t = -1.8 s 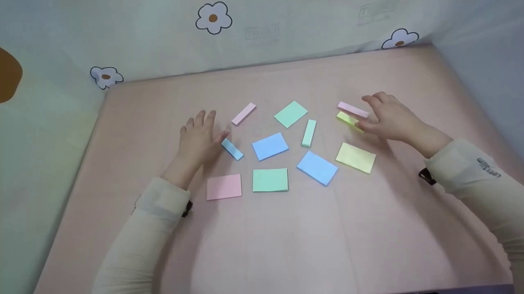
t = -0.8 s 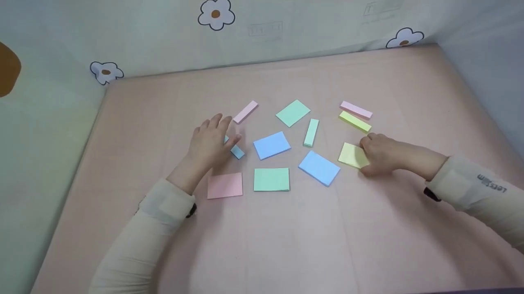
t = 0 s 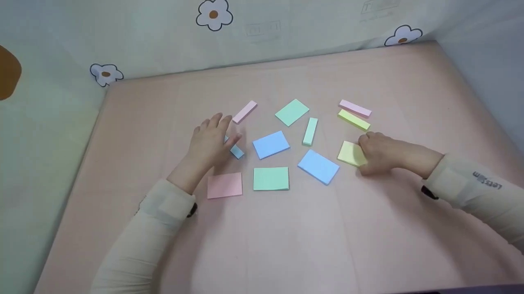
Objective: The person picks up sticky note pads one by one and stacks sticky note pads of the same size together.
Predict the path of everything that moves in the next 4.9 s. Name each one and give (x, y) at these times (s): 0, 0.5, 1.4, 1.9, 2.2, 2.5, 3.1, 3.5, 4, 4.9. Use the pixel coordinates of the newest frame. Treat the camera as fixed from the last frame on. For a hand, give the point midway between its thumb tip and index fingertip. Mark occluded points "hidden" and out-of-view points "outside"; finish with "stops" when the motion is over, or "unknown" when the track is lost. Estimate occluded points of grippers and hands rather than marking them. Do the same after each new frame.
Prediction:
right hand: (359, 162) (359, 161) (354, 153) (354, 153) (354, 150) (362, 145) (357, 153) stops

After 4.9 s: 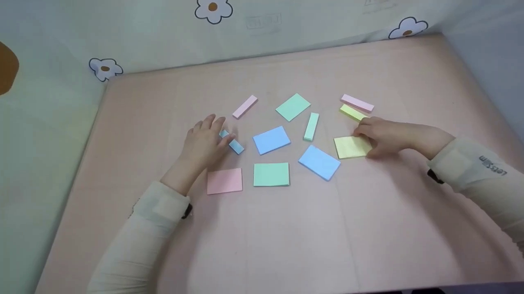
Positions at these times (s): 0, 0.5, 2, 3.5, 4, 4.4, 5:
left hand: (226, 130) (225, 125) (228, 128) (261, 136) (267, 144) (293, 167) (304, 171)
right hand: (359, 148) (329, 154) (319, 168) (314, 168) (331, 158) (336, 160) (340, 153)

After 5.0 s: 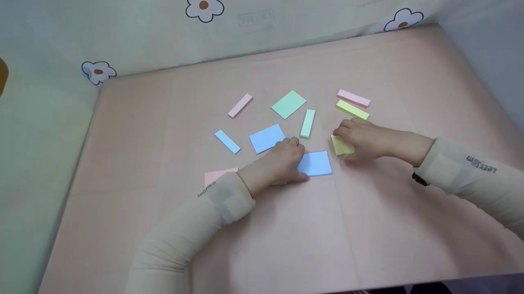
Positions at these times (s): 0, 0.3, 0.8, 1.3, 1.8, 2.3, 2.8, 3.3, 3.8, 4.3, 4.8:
blue wide sticky note pad: (313, 163) (312, 164) (312, 163) (286, 147) (266, 170) (267, 172) (269, 172) stops
left hand: (301, 169) (303, 168) (301, 166) (274, 153) (257, 173) stops
right hand: (338, 150) (339, 148) (341, 148) (341, 145) (337, 145) (336, 146) (337, 147) (335, 147) (334, 147) (331, 147) (303, 155)

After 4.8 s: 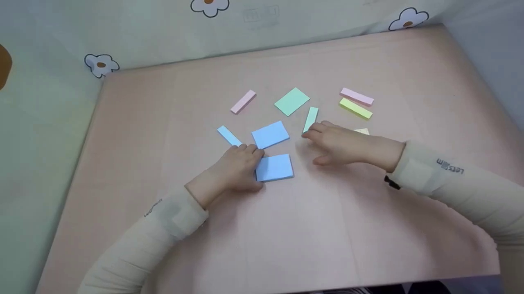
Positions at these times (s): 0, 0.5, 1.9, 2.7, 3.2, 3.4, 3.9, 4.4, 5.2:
left hand: (261, 171) (261, 171) (260, 172) (257, 172) (261, 170) (260, 170) (252, 158) (259, 163) (260, 159)
right hand: (305, 152) (283, 169) (285, 169) (285, 170) (285, 168) (285, 168) (291, 153) (285, 163) (291, 156)

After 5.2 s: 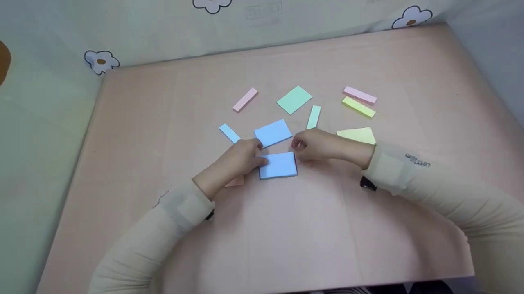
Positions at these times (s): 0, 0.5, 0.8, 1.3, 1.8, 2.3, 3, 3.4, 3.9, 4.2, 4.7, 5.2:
yellow wide sticky note pad: (357, 136) (357, 136) (356, 139) (357, 139) (356, 139) (350, 139) (321, 145) (293, 155) (277, 164) stops
left hand: (262, 157) (251, 152) (250, 151) (250, 152) (249, 152) (249, 152) (249, 153) (250, 154) (252, 154) (256, 157) (263, 171) (263, 170)
right hand: (294, 154) (357, 142) (363, 142) (361, 141) (360, 141) (354, 143) (326, 147) (298, 156) (283, 164) stops

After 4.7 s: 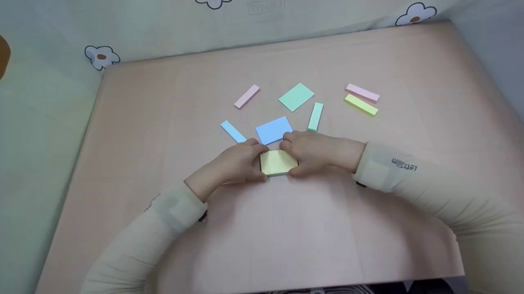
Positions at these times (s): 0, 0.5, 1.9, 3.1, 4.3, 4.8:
right hand: (285, 165) (286, 165) (291, 164) (290, 165) (288, 152) (288, 159)

